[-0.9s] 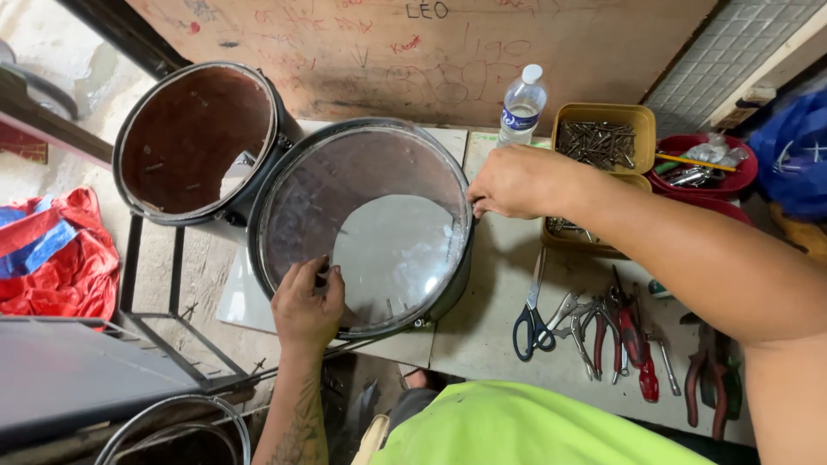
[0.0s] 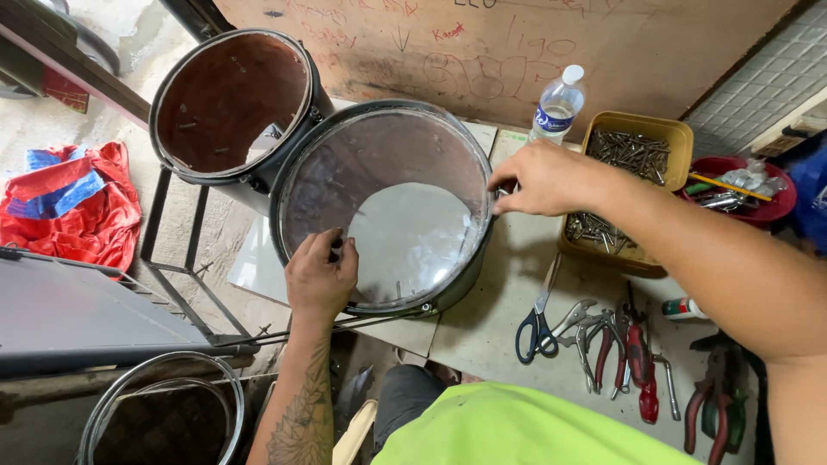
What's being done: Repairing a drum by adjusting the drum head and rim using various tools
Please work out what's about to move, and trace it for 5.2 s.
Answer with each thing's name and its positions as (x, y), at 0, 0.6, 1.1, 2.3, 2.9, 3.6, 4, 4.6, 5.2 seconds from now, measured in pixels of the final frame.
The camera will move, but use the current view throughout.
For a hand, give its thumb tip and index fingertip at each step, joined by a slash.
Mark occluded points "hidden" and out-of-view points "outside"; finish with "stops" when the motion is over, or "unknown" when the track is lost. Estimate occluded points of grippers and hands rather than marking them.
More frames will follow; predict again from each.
right hand: (498, 200)/(493, 190) (510, 169)/(496, 152) (486, 190)/(494, 184) (493, 188)/(501, 182) (487, 187)/(514, 207) (496, 193)/(514, 189) (494, 185)/(504, 175) (502, 197)/(520, 181) (507, 201)/(524, 206)

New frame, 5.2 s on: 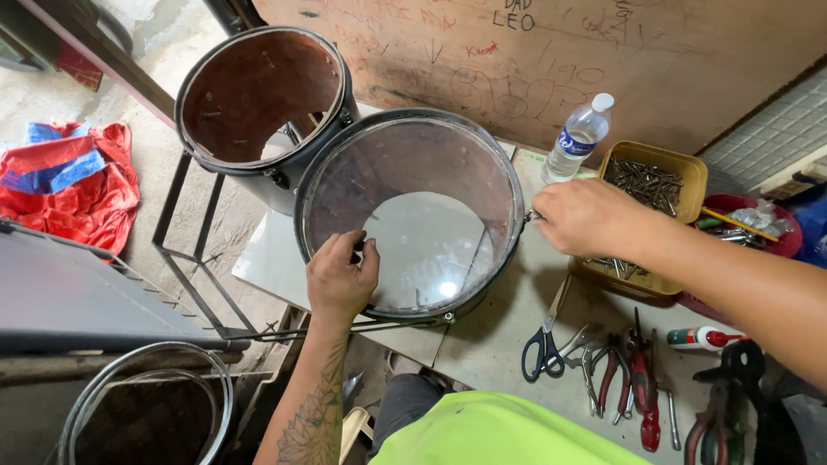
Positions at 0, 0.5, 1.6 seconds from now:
left hand: (369, 240)/(364, 235) (369, 240)/(364, 236) (324, 232)/(329, 228)
right hand: (535, 218)/(551, 225) (543, 217)/(546, 210) (514, 227)/(507, 216)

